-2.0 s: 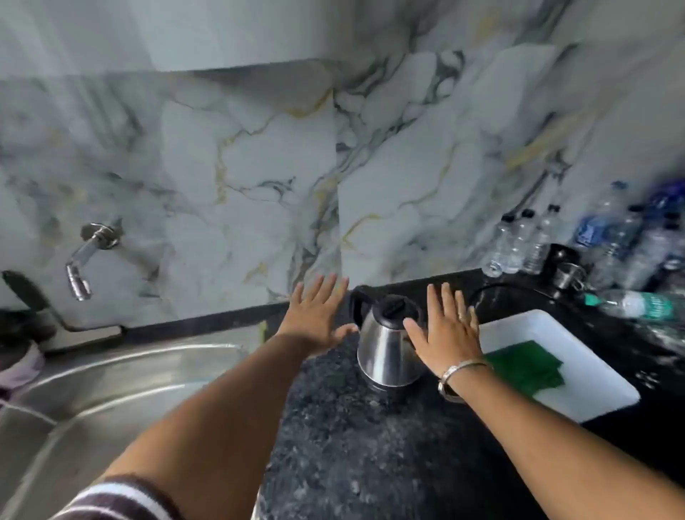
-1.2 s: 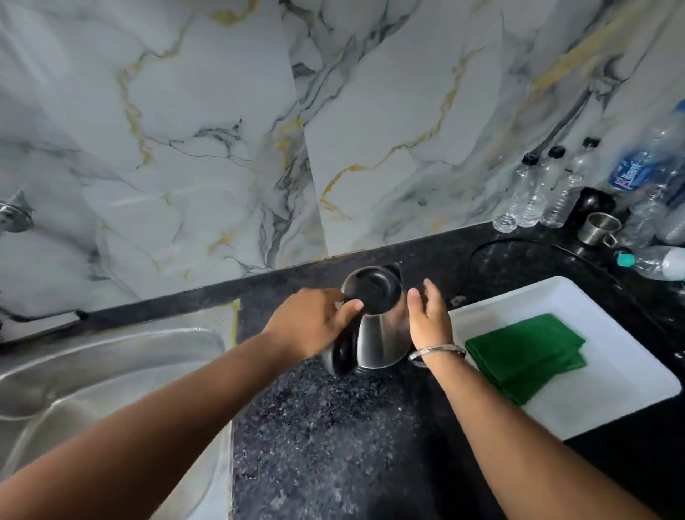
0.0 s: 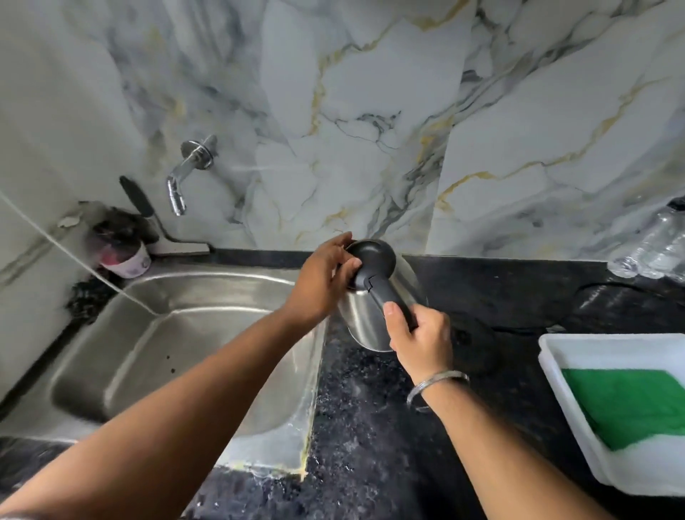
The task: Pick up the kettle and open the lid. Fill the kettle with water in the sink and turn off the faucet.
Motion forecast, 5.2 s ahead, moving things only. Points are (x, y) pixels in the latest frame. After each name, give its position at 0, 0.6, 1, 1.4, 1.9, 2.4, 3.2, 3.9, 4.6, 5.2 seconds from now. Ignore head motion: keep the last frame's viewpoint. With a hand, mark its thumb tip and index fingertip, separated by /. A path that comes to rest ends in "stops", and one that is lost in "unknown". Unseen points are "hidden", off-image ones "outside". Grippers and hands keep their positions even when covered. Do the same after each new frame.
steel electric kettle with black lid and handle: (379, 298) (169, 308) (199, 307) (220, 294) (207, 300) (213, 301) (222, 312) (216, 310) (211, 305) (210, 306)
left hand: (357, 260)/(357, 269) (116, 278)/(109, 241) (121, 223)/(118, 206) (192, 195)/(181, 205) (182, 209)/(193, 206) (187, 262)/(206, 265) (185, 289)/(217, 295) (179, 287)/(207, 290) (176, 280)/(205, 282) (173, 281)/(202, 283)
right hand: (387, 304)/(401, 337) (169, 294)/(194, 324) (205, 294)/(210, 318) (227, 283)/(229, 308) (227, 280)/(230, 310) (237, 278)/(237, 310) (244, 270)/(246, 297) (252, 275)/(230, 283) (251, 270)/(227, 275) (250, 270)/(229, 280)

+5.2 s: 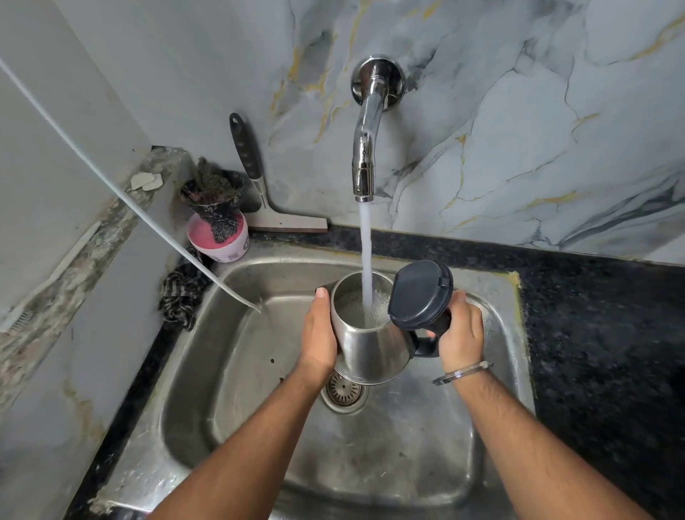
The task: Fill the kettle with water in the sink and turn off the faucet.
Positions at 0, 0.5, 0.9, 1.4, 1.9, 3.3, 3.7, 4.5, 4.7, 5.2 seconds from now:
left hand: (318, 289)/(351, 291) (321, 284)/(355, 287) (322, 284)/(356, 288) (324, 282)/(358, 285) (324, 279)/(357, 284) (327, 278)/(363, 288) (333, 214)/(328, 203) (363, 171)/(377, 167) (380, 169)/(361, 186) (388, 167)/(355, 176)
right hand: (454, 292)/(428, 308) (454, 290)/(427, 300) (456, 286)/(429, 288) (462, 289)/(432, 300) (458, 288)/(431, 296) (451, 289)/(436, 314) (452, 291)/(439, 316) (446, 288)/(437, 317) (445, 288)/(436, 322) (446, 290)/(435, 326)

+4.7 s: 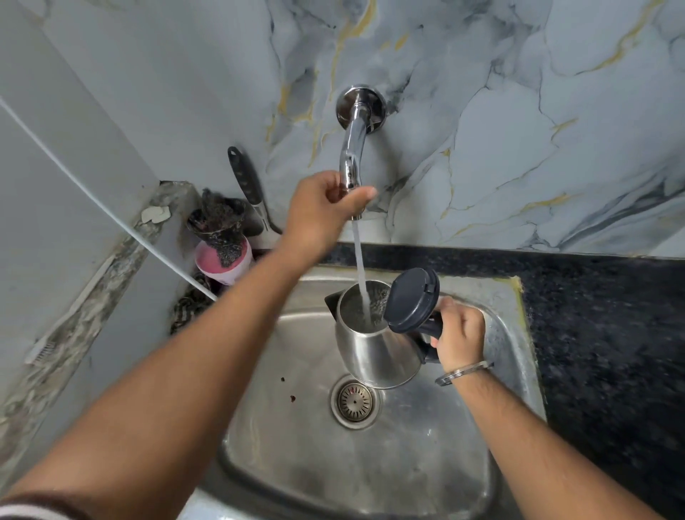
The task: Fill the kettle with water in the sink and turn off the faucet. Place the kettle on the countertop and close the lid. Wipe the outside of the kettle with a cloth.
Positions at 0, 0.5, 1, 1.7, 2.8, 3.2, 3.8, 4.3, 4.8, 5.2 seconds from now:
steel electric kettle with black lid and handle: (378, 336) (375, 339) (397, 422) outside outside outside outside outside outside outside
left hand: (367, 188)/(352, 205) (374, 186)/(345, 196) (453, 345)/(400, 261) (609, 410)/(588, 399) outside outside outside outside outside outside
right hand: (442, 297)/(437, 331) (443, 299)/(435, 335) (507, 347)/(478, 376) outside outside outside outside outside outside outside

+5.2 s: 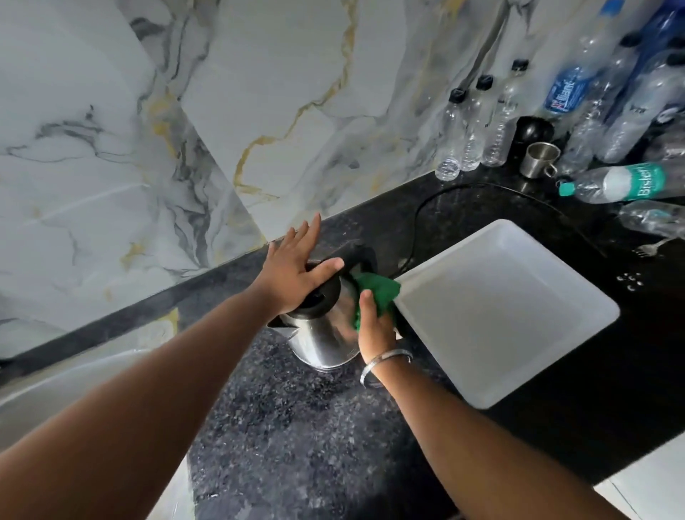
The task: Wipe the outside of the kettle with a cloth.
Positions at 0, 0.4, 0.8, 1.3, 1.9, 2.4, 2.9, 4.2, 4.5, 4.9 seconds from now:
steel electric kettle with black lid and handle: (324, 318) (324, 318) (320, 314) (326, 316) (322, 316) (315, 313) (314, 313) (311, 317) (315, 316) (305, 311)
green cloth: (376, 293) (377, 285) (358, 329) (359, 263) (376, 271) (365, 296) (331, 238) (372, 310) (382, 290) (335, 316)
left hand: (339, 258)/(316, 214) (334, 254)/(303, 220) (324, 248)/(292, 223) (319, 248)/(289, 224) (321, 241)/(295, 205) (328, 245)/(332, 220) (298, 268)/(273, 216) (326, 281)/(316, 227) (321, 266)/(288, 238) (312, 256)/(299, 225)
right hand: (360, 289)/(356, 287) (378, 277)/(373, 267) (327, 337)/(357, 303) (363, 232)/(353, 249) (382, 256)/(369, 256) (346, 298)/(349, 291) (338, 222)/(326, 227) (352, 315)/(351, 312) (375, 280)/(367, 278) (307, 325)/(351, 294)

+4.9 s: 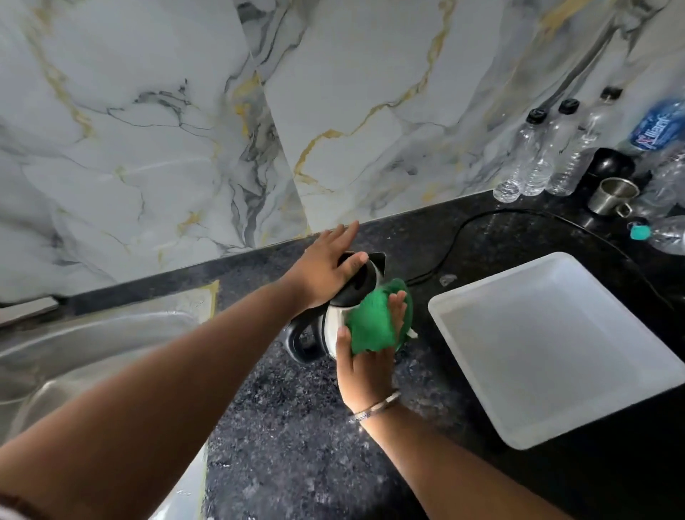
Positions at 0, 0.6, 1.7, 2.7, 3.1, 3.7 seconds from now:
steel electric kettle with black lid and handle: (345, 308) (337, 316) (356, 313) (345, 322) stops
green cloth: (376, 318) (381, 312) (419, 274) (341, 260) (380, 259) (568, 272)
left hand: (362, 255)/(352, 222) (351, 251)/(351, 231) (375, 274)/(336, 229) (356, 333)/(316, 218) (349, 279)/(318, 222) (491, 294)/(498, 296)
right hand: (346, 322)/(393, 300) (333, 326)/(356, 284) (425, 261)/(409, 268) (327, 246)/(324, 267) (375, 230)/(375, 234) (624, 234)/(598, 229)

